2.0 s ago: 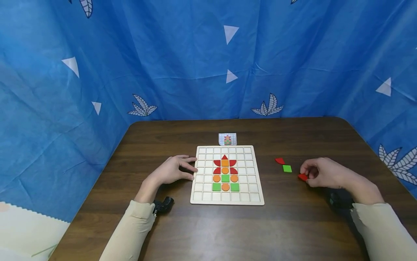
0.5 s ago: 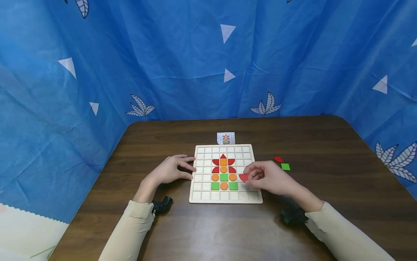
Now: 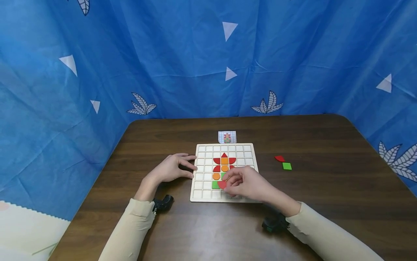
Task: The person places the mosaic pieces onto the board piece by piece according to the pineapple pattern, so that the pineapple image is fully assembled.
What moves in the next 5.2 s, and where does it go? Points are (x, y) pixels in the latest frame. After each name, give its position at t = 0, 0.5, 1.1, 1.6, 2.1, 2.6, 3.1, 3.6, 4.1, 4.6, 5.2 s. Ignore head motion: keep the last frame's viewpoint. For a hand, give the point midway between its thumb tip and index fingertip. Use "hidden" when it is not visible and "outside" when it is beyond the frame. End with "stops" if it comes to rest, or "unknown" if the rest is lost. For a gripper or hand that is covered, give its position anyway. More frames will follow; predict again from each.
red quarter-circle tile: (222, 184) (216, 194) stops
right hand: (224, 189) (218, 199) (216, 197) (216, 198) (217, 198) (235, 183) (262, 170) (282, 164) (291, 171) (290, 172) (287, 171)

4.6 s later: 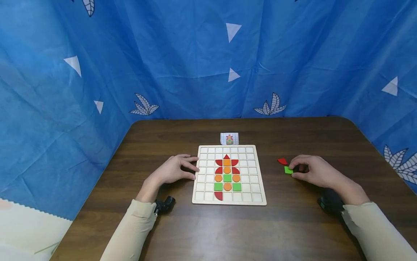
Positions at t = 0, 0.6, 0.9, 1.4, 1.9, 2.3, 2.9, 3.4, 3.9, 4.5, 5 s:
green square tile: (289, 170) (285, 169) (277, 171) (258, 178) (237, 186) (228, 191) (227, 195) stops
right hand: (293, 175) (290, 174) (282, 175) (260, 183) (238, 190) (230, 195) (229, 199) (232, 200) (237, 192) (275, 160) (283, 161)

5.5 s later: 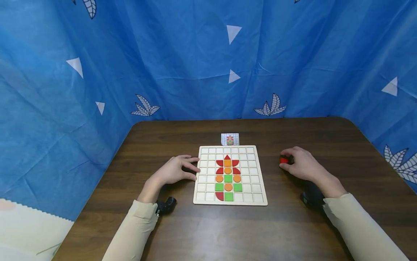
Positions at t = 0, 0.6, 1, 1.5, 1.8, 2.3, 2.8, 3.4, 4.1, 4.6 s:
red quarter-circle tile: (284, 160) (285, 161) (283, 163) (283, 166) (283, 166) (277, 164) (260, 173) (243, 191) (240, 195) (238, 195)
right hand: (282, 161) (283, 163) (281, 165) (284, 168) (284, 169) (277, 169) (259, 178) (241, 196) (241, 201) (238, 200)

